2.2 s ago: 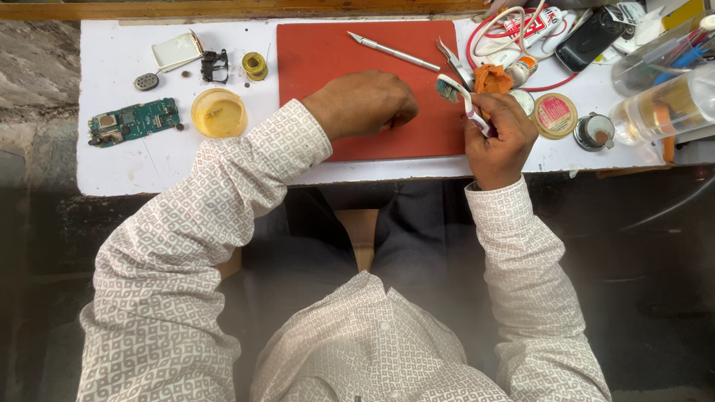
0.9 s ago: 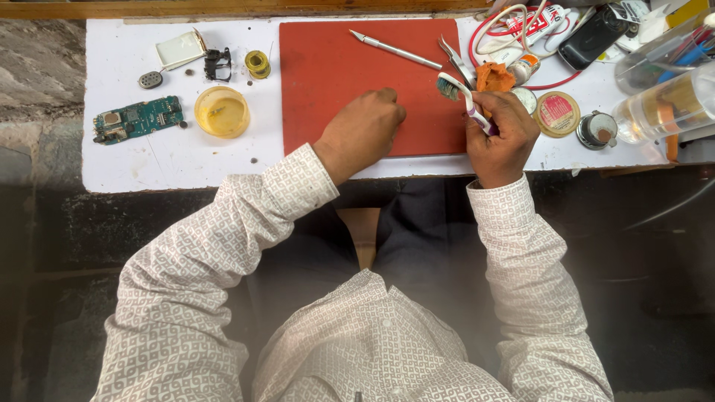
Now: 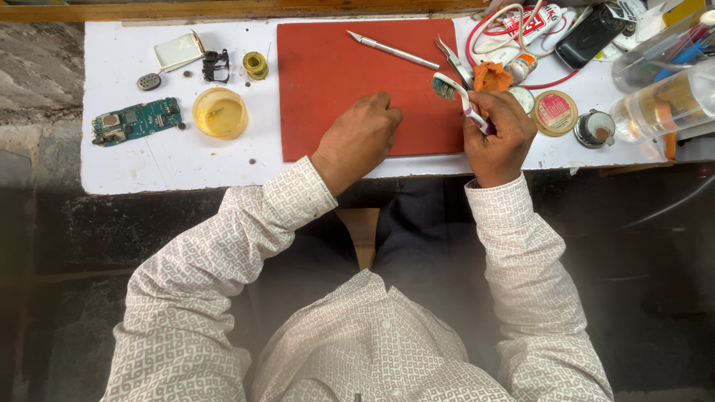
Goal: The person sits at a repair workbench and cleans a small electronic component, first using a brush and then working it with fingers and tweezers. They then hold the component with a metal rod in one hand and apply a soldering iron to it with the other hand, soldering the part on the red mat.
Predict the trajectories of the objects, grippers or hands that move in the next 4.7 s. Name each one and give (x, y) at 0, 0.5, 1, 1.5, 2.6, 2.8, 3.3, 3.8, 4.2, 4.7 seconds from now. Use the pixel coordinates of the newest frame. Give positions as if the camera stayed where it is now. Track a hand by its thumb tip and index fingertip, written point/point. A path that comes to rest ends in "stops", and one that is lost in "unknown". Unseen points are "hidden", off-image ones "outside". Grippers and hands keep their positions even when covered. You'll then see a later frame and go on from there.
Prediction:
white and purple toothbrush: (466, 104) (465, 104) (466, 105) (466, 105) (411, 172) (409, 164) (414, 176) (403, 159) (403, 165) (399, 152)
small square gray chip: hidden hidden hidden (368, 126) hidden hidden (384, 127) hidden hidden hidden
left hand: (386, 130)/(385, 127) (382, 127)/(384, 125) (363, 129)/(367, 126) (361, 139)/(359, 126) (403, 177)/(378, 136) (403, 177)/(376, 133) (388, 176)/(379, 125) (378, 171)/(378, 123) stops
right hand: (466, 107)/(473, 93) (467, 106)/(472, 93) (467, 106)/(473, 94) (471, 112)/(473, 95) (424, 211)/(417, 181) (428, 205)/(417, 171) (425, 215)/(419, 183) (416, 202)/(409, 168) (414, 207)/(406, 172) (415, 197)/(405, 161)

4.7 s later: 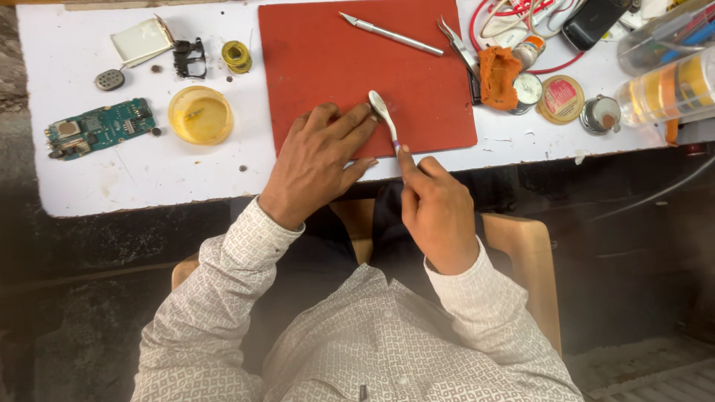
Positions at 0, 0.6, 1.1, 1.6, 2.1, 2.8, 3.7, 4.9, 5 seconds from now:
white and purple toothbrush: (395, 142) (408, 183) (407, 107) (425, 151) (416, 175) (406, 173) (593, 19) (564, 48) (564, 48)
left hand: (373, 162)/(371, 116) (374, 161)/(373, 118) (373, 162)/(372, 113) (362, 116)/(344, 107) (369, 111)/(355, 90) (371, 111)/(362, 87) (375, 104)/(367, 98) (369, 116)/(356, 111) (367, 114)/(355, 111)
right hand: (413, 188)/(402, 152) (423, 218)/(414, 185) (408, 147)/(418, 106) (431, 181)/(434, 161) (428, 208)/(425, 184) (422, 205)/(413, 179) (582, 56)/(594, 24) (501, 180)/(502, 173) (541, 169)/(544, 163)

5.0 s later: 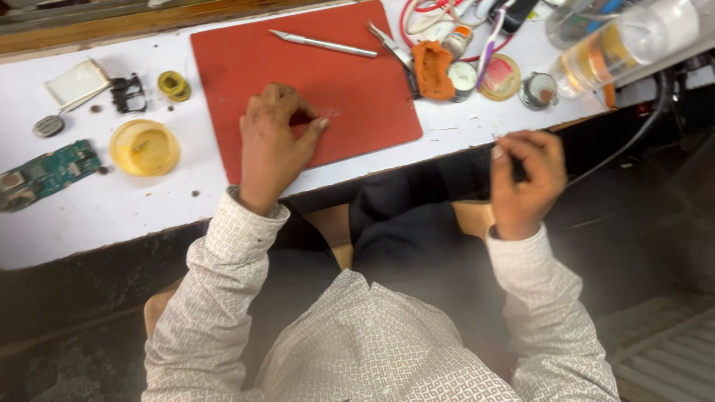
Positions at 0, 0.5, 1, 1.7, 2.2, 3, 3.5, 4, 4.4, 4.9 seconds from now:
silver craft knife: (324, 44) (324, 44) (324, 44) (324, 44) (331, 48) (237, 124) (289, 92) (291, 97) (278, 104) (377, 102)
orange cloth: (432, 70) (432, 70) (429, 60) (520, 23) stops
round yellow plastic flux tub: (144, 147) (144, 147) (144, 147) (144, 147) (144, 147) (192, 72) (128, 63) (146, 87) (163, 107) (158, 136)
black plastic phone part: (127, 94) (127, 94) (127, 94) (127, 94) (127, 94) (127, 94) hidden hidden hidden (109, 103)
left hand: (324, 122)/(311, 121) (305, 115)/(303, 112) (301, 115)/(304, 111) (295, 112)/(299, 105) (305, 138)/(307, 130) (203, 145)/(113, 109) (228, 67)/outside unknown
right hand: (500, 151)/(500, 145) (485, 97)/(493, 87) (437, 75)/(445, 62) (395, 50)/(401, 28) (335, 44)/(330, 29) (273, 118)/(264, 112) (314, 88)/(304, 78) (312, 91)/(303, 78) (314, 94)/(299, 82) (391, 102)/(380, 84)

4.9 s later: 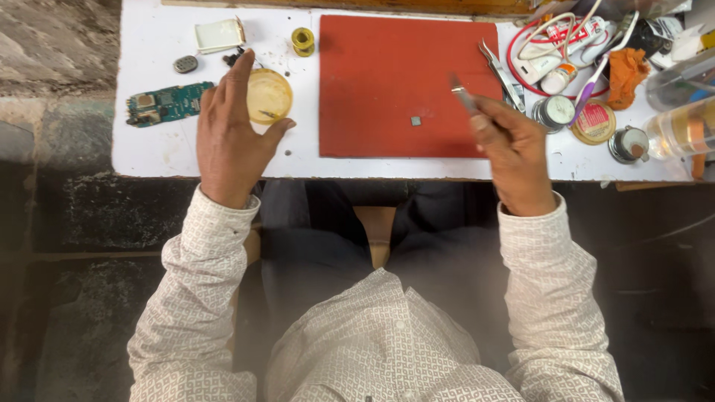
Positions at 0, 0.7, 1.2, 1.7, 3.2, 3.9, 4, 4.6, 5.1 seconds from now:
silver craft knife: (476, 113) (447, 117) (463, 129) (465, 128) (469, 126) stops
left hand: (293, 124)/(246, 54) (397, 155)/(400, 131) (406, 163)/(406, 134) (404, 163)/(407, 132) (405, 162)/(407, 134) (400, 161)/(407, 134) (399, 162)/(407, 135) (425, 180)/(412, 136) (417, 172)/(412, 135)
right hand: (474, 121)/(467, 102) (443, 121)/(444, 105) (431, 128)/(431, 120) (430, 127)/(431, 123) stops

